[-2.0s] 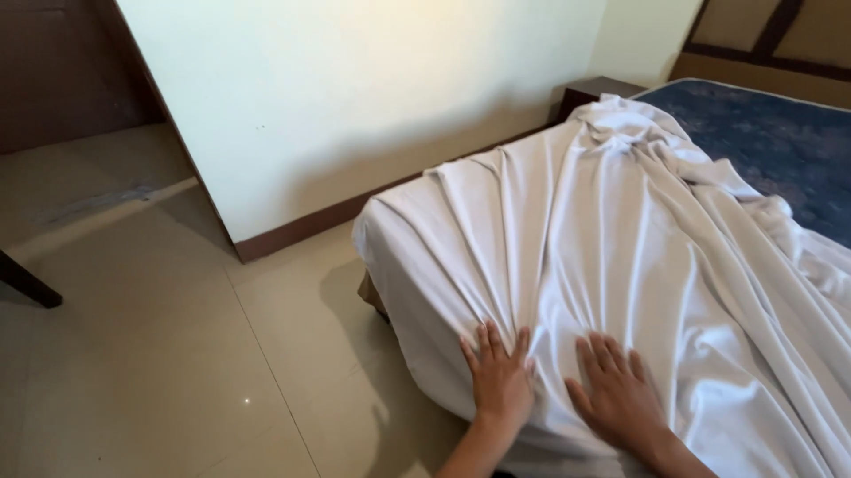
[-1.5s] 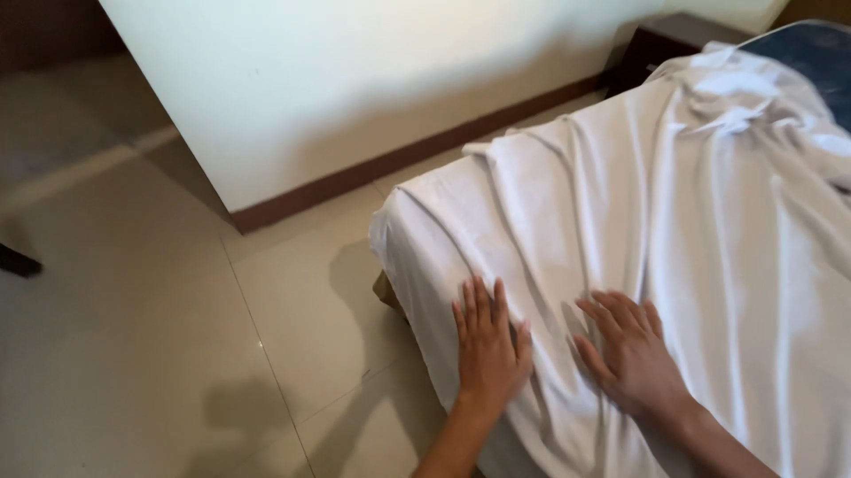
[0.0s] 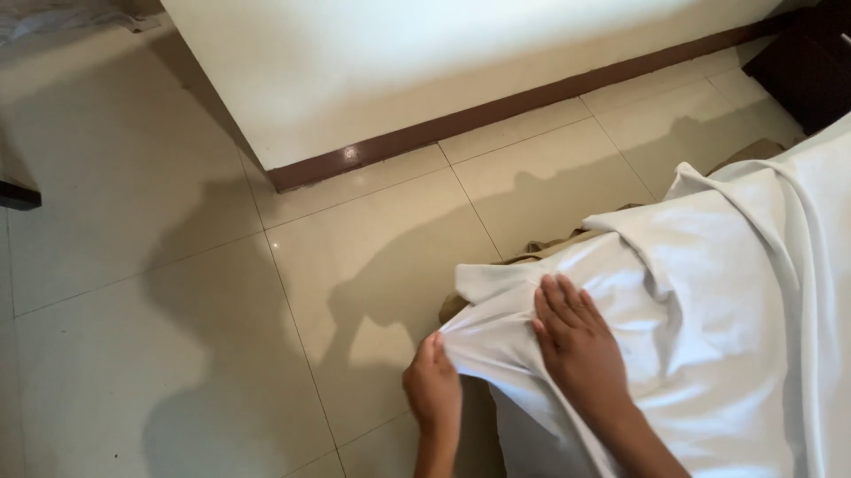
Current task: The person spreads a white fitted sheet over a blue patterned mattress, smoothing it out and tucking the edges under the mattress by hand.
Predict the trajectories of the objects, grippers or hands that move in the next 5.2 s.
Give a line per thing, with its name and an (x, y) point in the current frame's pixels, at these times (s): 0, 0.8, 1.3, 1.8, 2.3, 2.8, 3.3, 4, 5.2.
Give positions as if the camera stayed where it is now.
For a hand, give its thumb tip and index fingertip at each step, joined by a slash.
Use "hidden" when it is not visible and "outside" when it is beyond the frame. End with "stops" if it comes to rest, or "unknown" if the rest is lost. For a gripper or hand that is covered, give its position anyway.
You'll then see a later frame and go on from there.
white bed sheet: (745, 332) (833, 387) outside outside outside outside outside outside outside
left hand: (443, 340)/(444, 331) (481, 372)/(438, 349) outside outside outside outside outside outside/(736, 446) outside
right hand: (539, 322)/(539, 290) (495, 377)/(491, 344) outside outside outside unknown

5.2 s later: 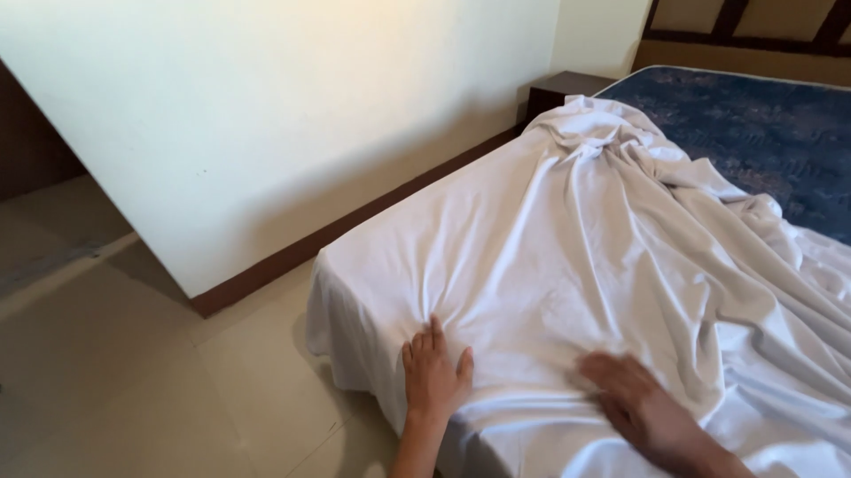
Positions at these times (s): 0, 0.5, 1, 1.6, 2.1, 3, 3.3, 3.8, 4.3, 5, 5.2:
white bed sheet: (658, 292) (620, 274) (635, 288) (726, 371) stops
left hand: (469, 354)/(435, 321) (399, 289)/(374, 268) (384, 311)/(375, 291) (451, 386)/(423, 348) (469, 344)/(452, 302) outside outside outside outside outside outside
right hand: (598, 405)/(586, 365) (452, 337)/(444, 312) (432, 378)/(429, 326) (493, 424)/(486, 365) (440, 341)/(439, 299) outside outside outside outside outside outside

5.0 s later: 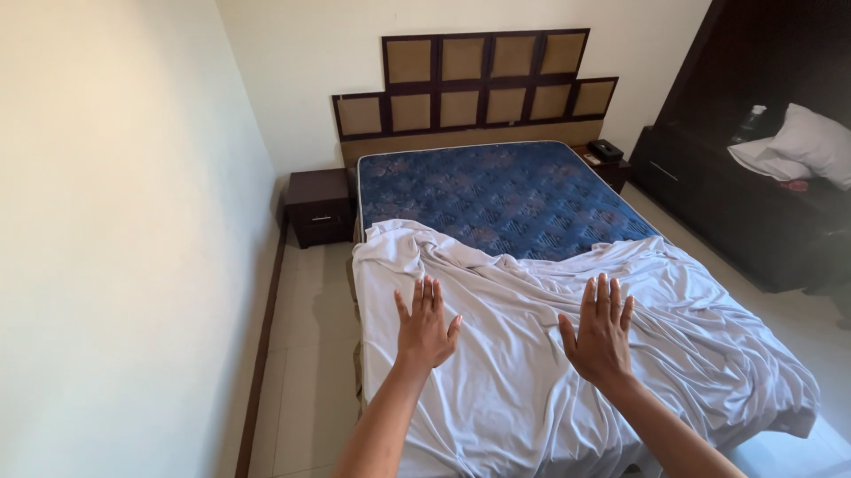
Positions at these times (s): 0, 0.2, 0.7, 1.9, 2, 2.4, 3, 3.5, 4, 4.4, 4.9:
left hand: (457, 318)/(432, 282) (451, 339)/(429, 300) (435, 341)/(427, 313) (416, 303)/(423, 270) (418, 297)/(427, 263) (416, 275)/(431, 247) (381, 258)/(393, 236) (371, 248)/(382, 228) (357, 212)/(369, 194) (369, 204)/(381, 186) (372, 188)/(382, 172)
right hand: (560, 318)/(592, 282) (557, 342)/(586, 304) (516, 354)/(529, 314) (478, 326)/(477, 290) (479, 321)/(478, 283) (459, 303)/(463, 268) (422, 303)/(438, 269) (404, 273)/(416, 240) (380, 230)/(395, 204) (397, 222)/(411, 198) (396, 199)/(406, 175)

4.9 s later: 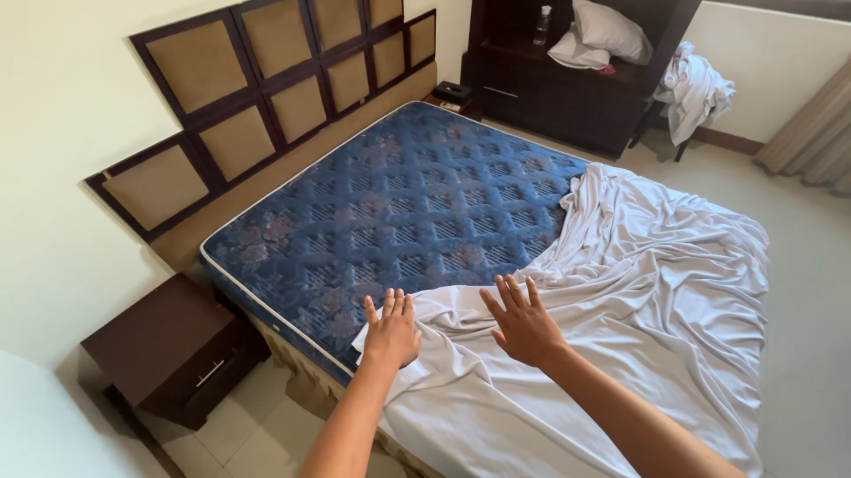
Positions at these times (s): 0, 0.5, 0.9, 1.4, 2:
left hand: (417, 331)/(405, 293) (366, 286)/(363, 254) (382, 286)/(380, 258) (382, 308)/(380, 283) (367, 349)/(366, 330)
right hand: (492, 331)/(485, 287) (447, 294)/(450, 257) (448, 290)/(453, 257) (421, 298)/(429, 273) (372, 345)/(389, 322)

